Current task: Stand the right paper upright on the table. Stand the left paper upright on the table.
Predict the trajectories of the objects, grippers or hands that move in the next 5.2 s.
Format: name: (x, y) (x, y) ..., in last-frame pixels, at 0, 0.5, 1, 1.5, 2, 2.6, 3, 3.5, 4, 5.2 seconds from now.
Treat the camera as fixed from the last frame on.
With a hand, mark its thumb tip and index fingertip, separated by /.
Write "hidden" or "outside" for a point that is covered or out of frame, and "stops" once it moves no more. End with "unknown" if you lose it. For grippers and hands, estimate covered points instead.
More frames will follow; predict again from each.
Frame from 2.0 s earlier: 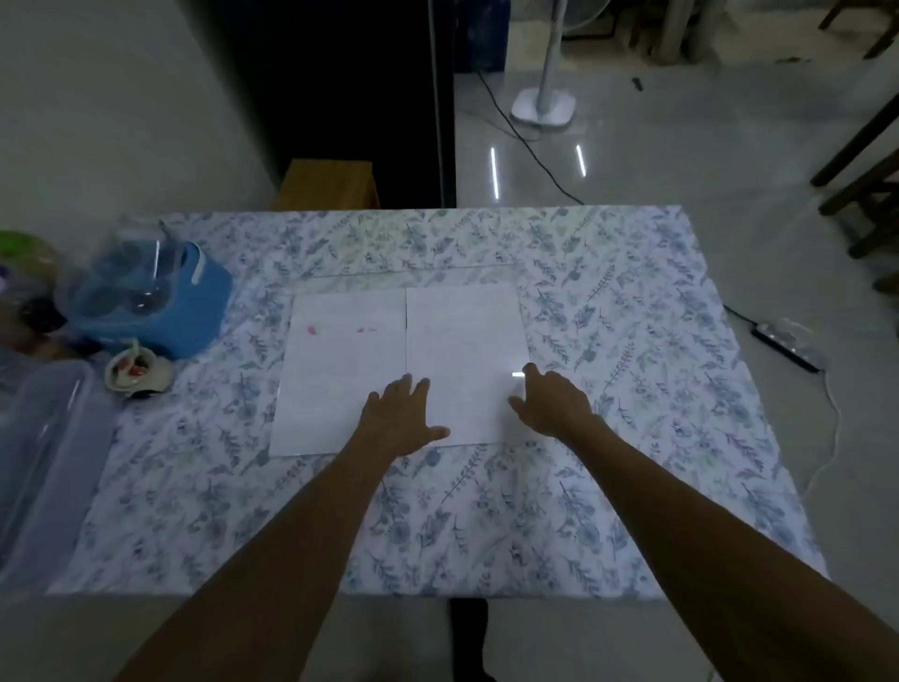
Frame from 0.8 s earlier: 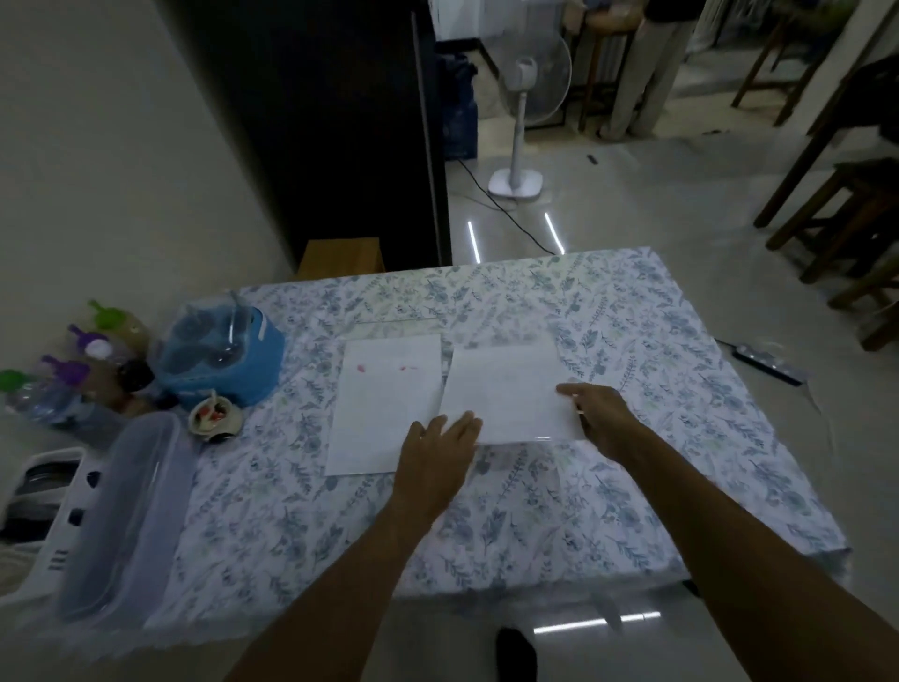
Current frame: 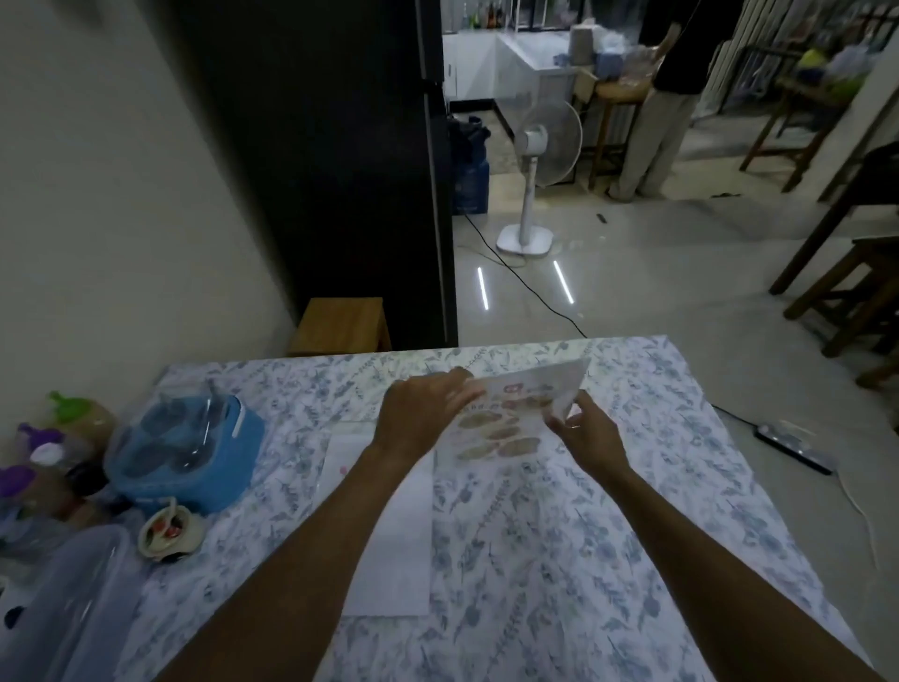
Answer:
Thai food menu in clear stand: (506, 419) (495, 396) (490, 398) stops
Chinese food menu in clear stand: (382, 523) (382, 523) (382, 523) (382, 523) (368, 517) (315, 468) (318, 491) (326, 469) (330, 460) (328, 460)
left hand: (476, 385)/(465, 386) (461, 339)/(457, 325) (450, 352)/(429, 314) (315, 518)/(296, 495) (302, 574)/(293, 560) (243, 511)/(202, 466) (232, 457)/(201, 478) (245, 428)/(218, 455) (253, 423)/(238, 439) (333, 456)/(330, 454)
right hand: (544, 414)/(559, 403) (531, 389)/(549, 380) (520, 412)/(547, 395) (403, 576)/(433, 549) (417, 581)/(425, 564) (372, 480)/(381, 464) (371, 439)/(384, 440) (371, 414)/(385, 406) (375, 408)/(393, 401) (453, 461)/(469, 449)

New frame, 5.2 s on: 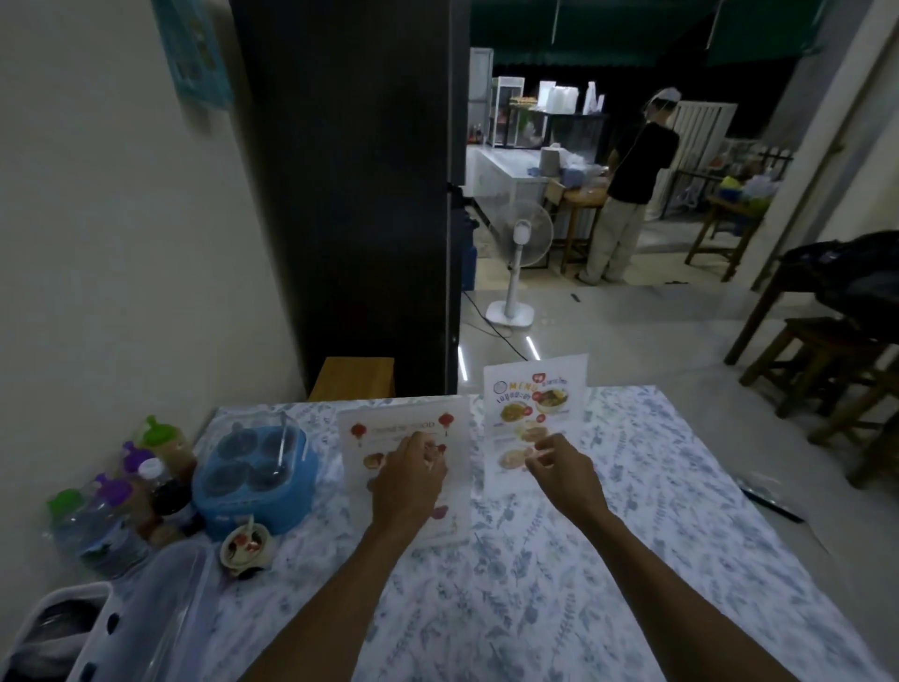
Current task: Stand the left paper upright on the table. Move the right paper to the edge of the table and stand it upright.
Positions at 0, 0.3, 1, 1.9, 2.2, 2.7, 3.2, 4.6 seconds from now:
Thai food menu in clear stand: (534, 423) (534, 423) (530, 418) (623, 411) (660, 389) (641, 347) (627, 345) (628, 347)
left hand: (436, 449)/(431, 450) (522, 469)/(513, 465) (513, 466)/(473, 444) (588, 441)/(568, 432) (622, 413)/(603, 406) (613, 366)/(597, 365) (602, 369)/(586, 367) (579, 416)/(551, 395)
right hand: (526, 455)/(535, 448) (590, 480)/(600, 472) (561, 460)/(575, 441) (676, 454)/(674, 445) (704, 430)/(704, 428) (674, 377)/(676, 377) (659, 376)/(661, 380) (636, 430)/(640, 430)

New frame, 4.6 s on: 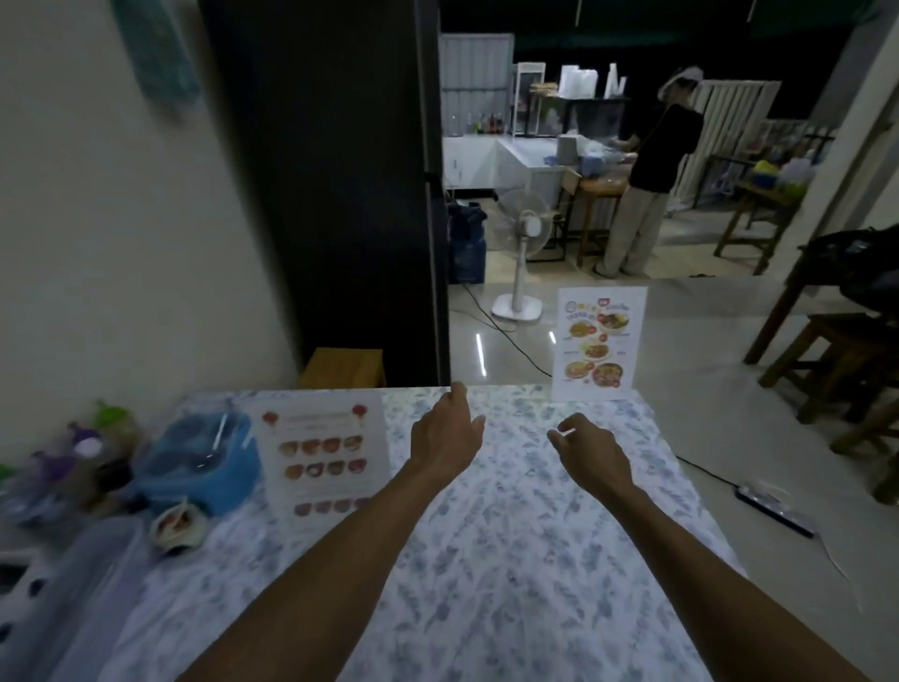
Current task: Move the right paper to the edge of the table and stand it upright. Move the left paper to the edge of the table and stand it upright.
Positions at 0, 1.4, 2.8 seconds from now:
Chinese food menu in clear stand: (323, 465) (334, 372) (196, 352)
left hand: (483, 412)/(461, 388) (283, 362)/(278, 357) (168, 356)/(167, 358)
right hand: (550, 428)/(561, 429) (365, 388)/(371, 382) (228, 358)/(229, 356)

